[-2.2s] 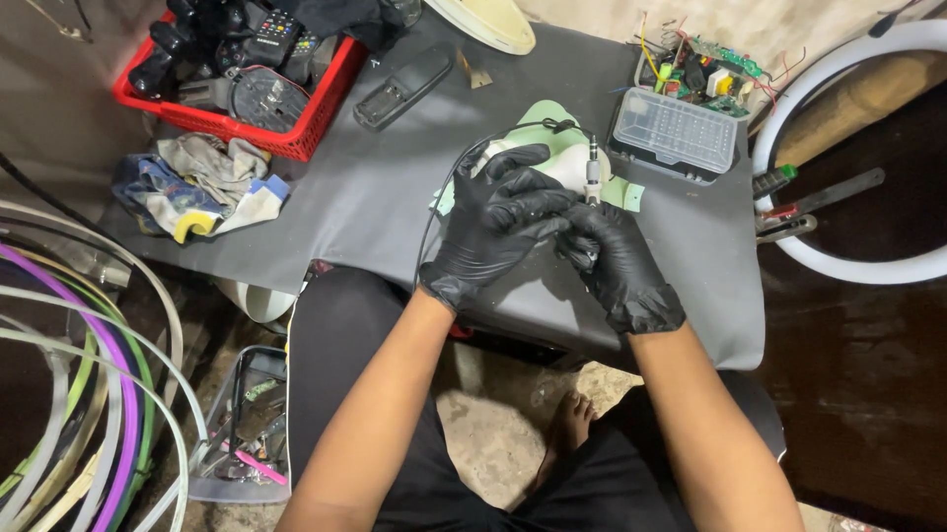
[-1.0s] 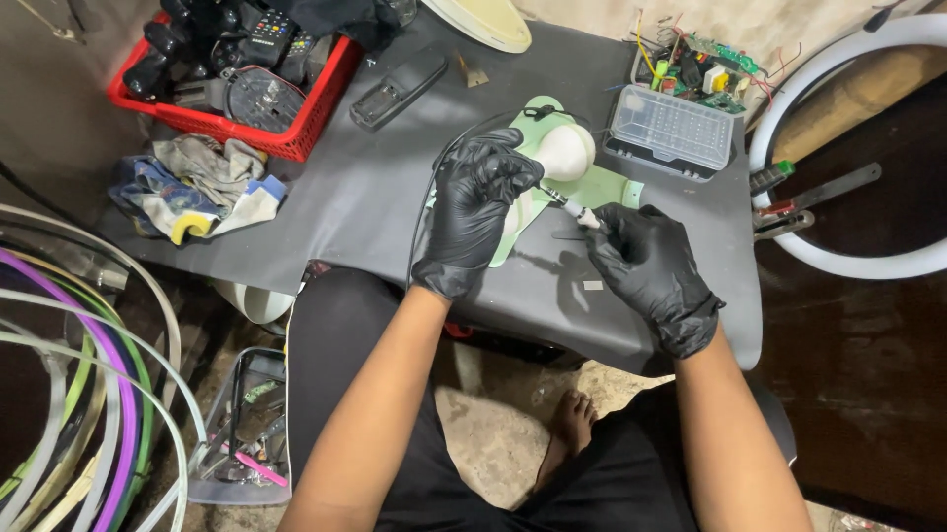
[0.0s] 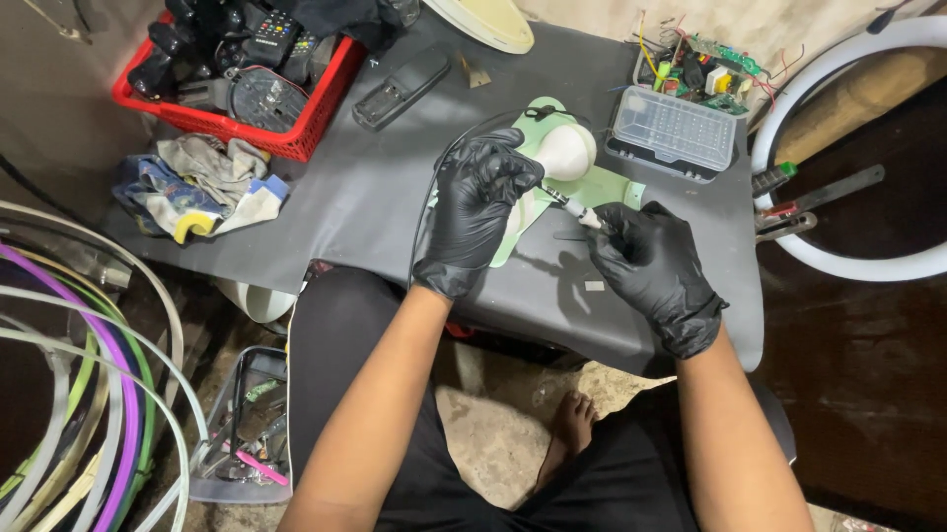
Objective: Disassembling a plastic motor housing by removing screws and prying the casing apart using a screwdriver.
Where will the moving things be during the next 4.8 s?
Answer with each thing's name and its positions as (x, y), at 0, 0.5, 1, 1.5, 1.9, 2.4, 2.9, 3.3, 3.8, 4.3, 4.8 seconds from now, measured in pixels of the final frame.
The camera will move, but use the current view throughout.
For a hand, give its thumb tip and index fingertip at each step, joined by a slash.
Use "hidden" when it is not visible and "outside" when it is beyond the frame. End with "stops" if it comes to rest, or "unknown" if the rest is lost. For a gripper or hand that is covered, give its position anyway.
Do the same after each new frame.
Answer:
white and green fan motor housing: (539, 163) (539, 163) (520, 156) (497, 125) (499, 124) (537, 149) (533, 146) (532, 147) (533, 150) (532, 150) (537, 155)
silver and black screwdriver: (587, 217) (582, 219) (600, 197) (612, 209) (603, 215) (581, 223) (579, 221) (574, 219) (578, 221) (584, 214) (571, 226)
left hand: (539, 170)/(537, 169) (546, 177)/(544, 174) (535, 198)/(491, 129) (517, 168)/(429, 126) (504, 165)/(431, 106) (547, 212)/(470, 119) (536, 204)/(458, 118) (541, 204)/(462, 123) (549, 210)/(463, 122) (547, 212)/(483, 126) (547, 217)/(489, 130)
right hand: (601, 237)/(597, 225) (588, 239)/(588, 225) (593, 219)/(604, 196) (615, 231)/(615, 210) (605, 239)/(610, 220) (582, 243)/(586, 226) (586, 245)/(581, 232) (583, 244)/(580, 231) (581, 251)/(585, 234) (605, 235)/(611, 219) (581, 245)/(574, 271)

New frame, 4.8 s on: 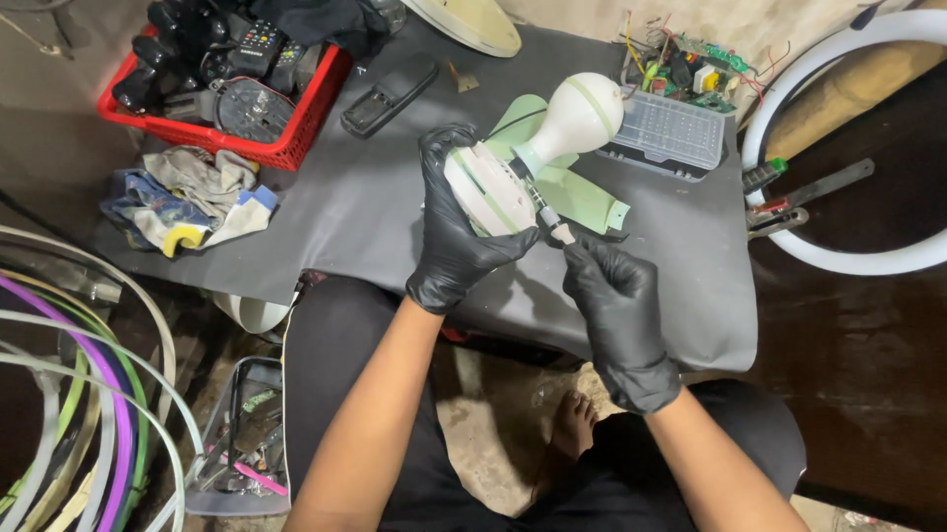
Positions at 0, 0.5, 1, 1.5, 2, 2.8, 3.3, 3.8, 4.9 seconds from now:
left hand: (534, 223)/(473, 138) (550, 221)/(485, 144) (536, 219)/(473, 142) (532, 215)/(444, 135) (524, 223)/(440, 135) (534, 221)/(447, 134) (528, 225)/(450, 141) (523, 221)/(441, 139) (525, 216)/(437, 142)
right hand: (569, 250)/(563, 276) (594, 250)/(574, 247) (565, 252)/(566, 241) (580, 253)/(575, 216) (557, 256)/(558, 235) (570, 234)/(551, 261) (579, 252)/(554, 288) (564, 249)/(569, 223) (579, 235)/(577, 221)

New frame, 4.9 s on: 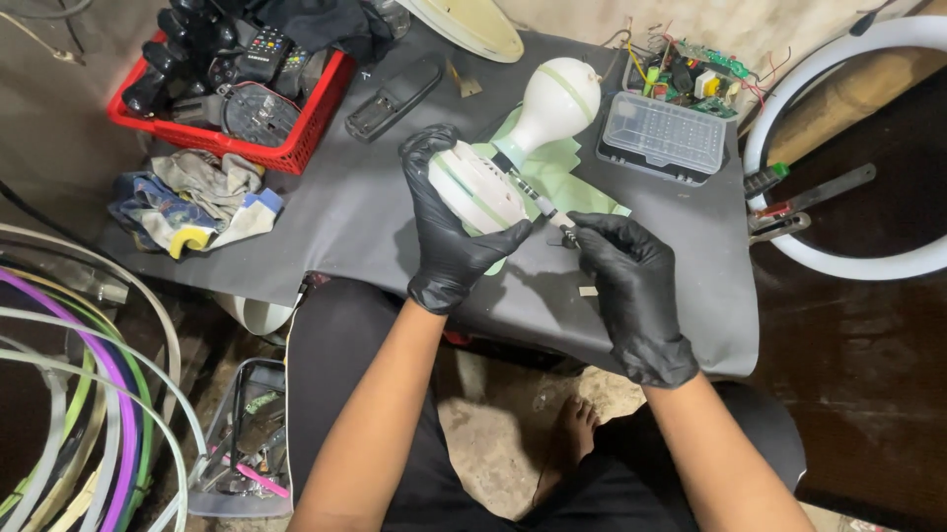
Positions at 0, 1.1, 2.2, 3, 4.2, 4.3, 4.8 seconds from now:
left hand: (525, 215)/(437, 142) (535, 215)/(459, 146) (532, 218)/(448, 138) (541, 214)/(461, 146) stops
right hand: (579, 235)/(578, 221) (571, 244)/(565, 251) (548, 256)/(546, 241) (569, 236)/(568, 246) (565, 240)/(568, 242) (562, 246)/(572, 244) (554, 253)/(571, 245)

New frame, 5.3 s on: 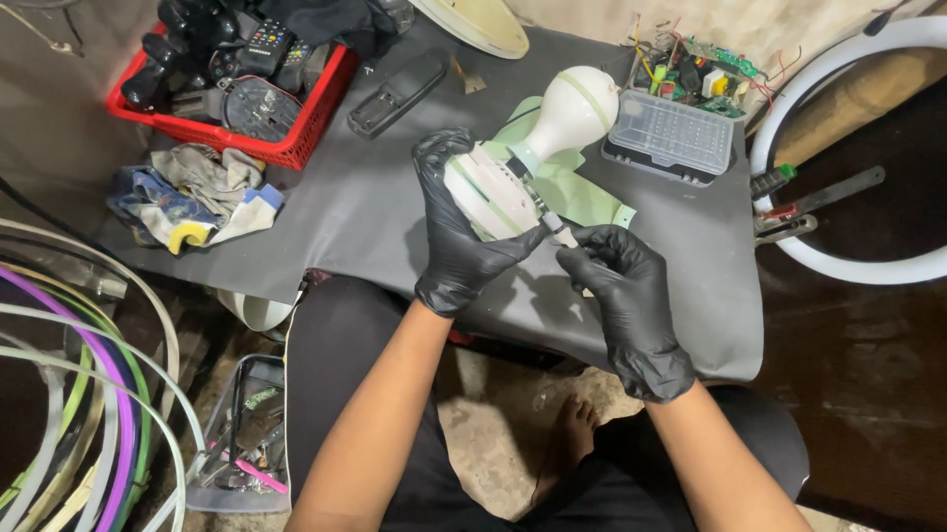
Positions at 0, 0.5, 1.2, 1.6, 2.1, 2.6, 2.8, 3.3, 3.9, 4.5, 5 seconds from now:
white and green fan motor housing: (519, 166) (517, 164) (506, 156) (498, 153) (501, 160) (495, 157) (500, 158) (490, 159) stops
silver and black screwdriver: (562, 233) (560, 234) (573, 237) (606, 217) (612, 217) (607, 219) (605, 222) (598, 233) (594, 236) (614, 225) (654, 239)
left hand: (548, 219)/(472, 145) (540, 219)/(469, 145) (531, 215)/(457, 140) (521, 201)/(448, 123) (524, 202)/(456, 126) (510, 179)/(472, 116) (504, 180)/(500, 143) (568, 217)/(561, 168) (562, 209)/(560, 191) (562, 204)/(555, 209) (632, 242)/(614, 243)
right hand: (561, 255)/(571, 250) (559, 256)/(571, 244) (561, 263)/(582, 246) (600, 240)/(610, 226) (607, 236)/(618, 225) (606, 237)/(613, 228) (602, 240)/(609, 231) (593, 254)/(599, 239) (592, 258)/(593, 246) (618, 246)/(619, 235) (627, 255)/(630, 257)

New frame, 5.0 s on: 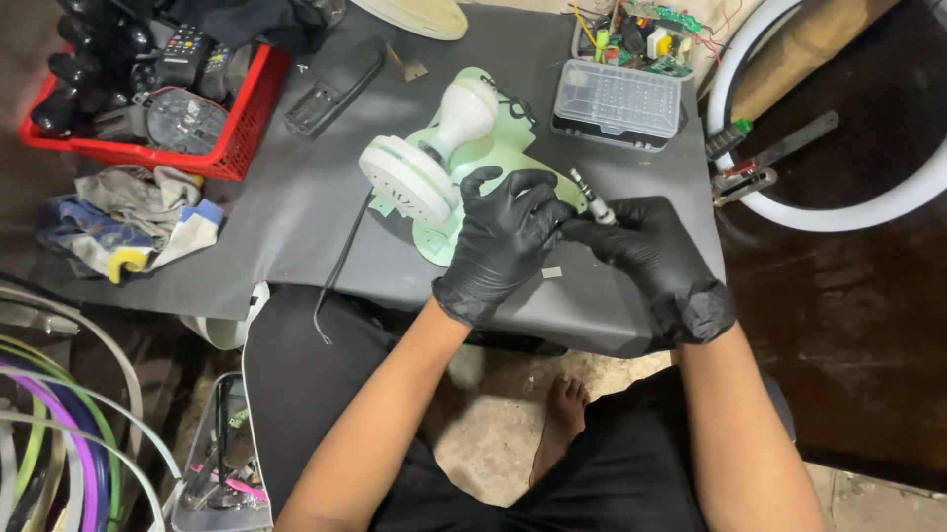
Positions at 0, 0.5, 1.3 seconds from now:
silver and black screwdriver: (601, 211) (669, 179) (607, 195)
left hand: (577, 218)/(559, 221) (594, 226)/(590, 208) (531, 216)/(554, 176)
right hand: (576, 231)/(580, 233) (633, 189)/(643, 196) (605, 207)/(605, 218)

